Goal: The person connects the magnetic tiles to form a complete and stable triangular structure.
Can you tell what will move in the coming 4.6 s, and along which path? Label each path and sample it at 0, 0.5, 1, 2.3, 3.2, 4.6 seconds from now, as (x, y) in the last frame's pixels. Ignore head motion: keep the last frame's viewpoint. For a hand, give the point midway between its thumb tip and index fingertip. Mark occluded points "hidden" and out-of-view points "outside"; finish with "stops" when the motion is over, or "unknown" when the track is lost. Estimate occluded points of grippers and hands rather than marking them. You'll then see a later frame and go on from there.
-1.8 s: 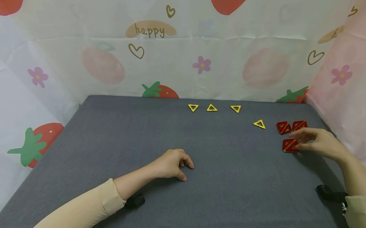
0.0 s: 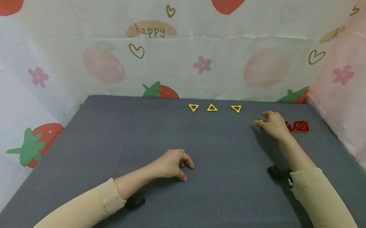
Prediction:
yellow and red triangular magnetic tile: (259, 125) (260, 123) (260, 123) (260, 123) (259, 124) (240, 124)
left hand: (188, 171) (188, 170) (190, 157) (192, 105) (192, 108) (191, 108)
right hand: (251, 117) (250, 122) (251, 124) (252, 122) (253, 122) (236, 120)

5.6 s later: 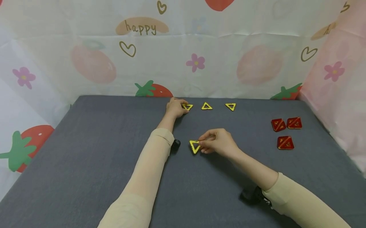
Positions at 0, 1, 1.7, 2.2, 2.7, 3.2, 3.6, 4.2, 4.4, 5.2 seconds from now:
yellow and red triangular magnetic tile: (188, 107) (187, 107) (186, 106) (185, 106) (185, 109) (188, 123) (186, 139) (188, 145) (188, 147) (191, 147)
left hand: (186, 107) (186, 107) (184, 107) (183, 106) (183, 107) (186, 121) (185, 135) (186, 142) (187, 143) (189, 144)
right hand: (195, 141) (193, 148) stops

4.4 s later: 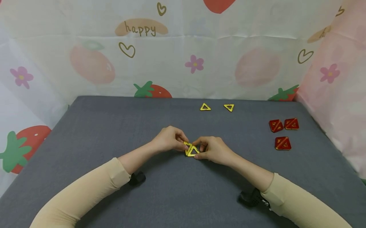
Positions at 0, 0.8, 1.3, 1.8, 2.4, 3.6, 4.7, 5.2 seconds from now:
right hand: (190, 149) (191, 149) (192, 149) (192, 149) (195, 141) (202, 106) (204, 111) (206, 109)

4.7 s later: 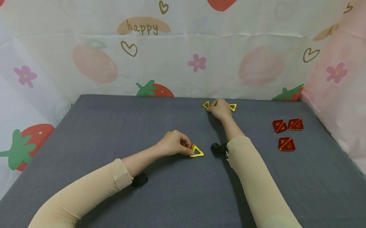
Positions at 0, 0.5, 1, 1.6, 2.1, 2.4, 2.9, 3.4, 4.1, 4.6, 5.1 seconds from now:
yellow and red triangular magnetic tile: (206, 105) (212, 109) (205, 121) (200, 143) (200, 146) (200, 146) (198, 149) stops
right hand: (206, 111) (208, 108) (203, 118) (198, 138) (198, 141) (197, 144) (194, 146) (194, 146) (197, 142) (220, 107) (230, 104)

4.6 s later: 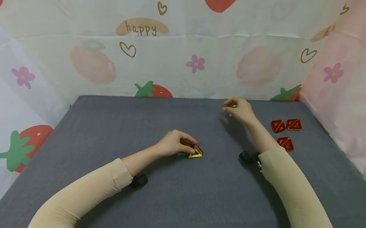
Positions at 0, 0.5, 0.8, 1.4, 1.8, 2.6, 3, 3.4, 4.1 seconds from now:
yellow and red triangular magnetic tile: (232, 107) (231, 107) (231, 107) (232, 107) (233, 109) (222, 116) (213, 131) (210, 142) (201, 151)
right hand: (218, 108) (229, 104) (228, 105) (228, 108) (230, 107) (218, 114) (210, 131) (207, 138) (202, 151)

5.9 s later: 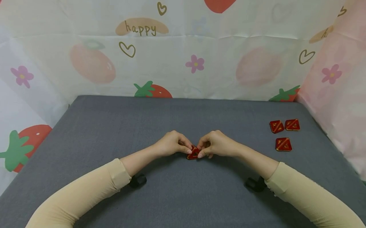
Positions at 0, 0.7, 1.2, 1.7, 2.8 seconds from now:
yellow and red triangular magnetic tile: (194, 154) (194, 154) (205, 144) (249, 123) hidden
yellow and red triangular magnetic tile: (192, 151) (192, 150) (203, 141) (248, 121) hidden
yellow and red triangular magnetic tile: (196, 151) (196, 150) (206, 142) (252, 121) hidden
yellow and red triangular magnetic tile: (194, 153) (195, 153) (205, 143) (250, 123) hidden
left hand: (190, 148) (189, 149) (187, 147) (179, 146) unknown
right hand: (195, 153) (195, 153) (206, 144) (247, 124) unknown

